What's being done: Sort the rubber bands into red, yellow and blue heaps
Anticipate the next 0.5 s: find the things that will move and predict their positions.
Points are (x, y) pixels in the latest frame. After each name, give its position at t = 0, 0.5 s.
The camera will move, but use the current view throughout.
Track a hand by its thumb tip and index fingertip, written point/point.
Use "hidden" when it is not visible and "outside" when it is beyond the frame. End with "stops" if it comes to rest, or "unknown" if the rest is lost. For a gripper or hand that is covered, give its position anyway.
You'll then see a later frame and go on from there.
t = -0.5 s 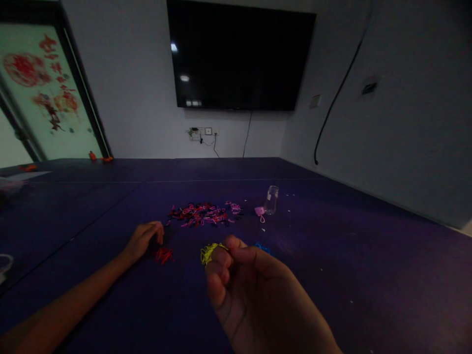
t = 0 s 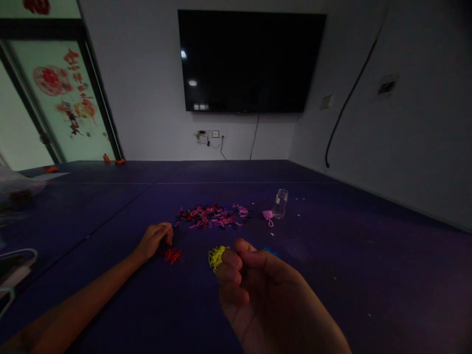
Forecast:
right hand: (244, 253)/(242, 251) (240, 287)/(232, 251)

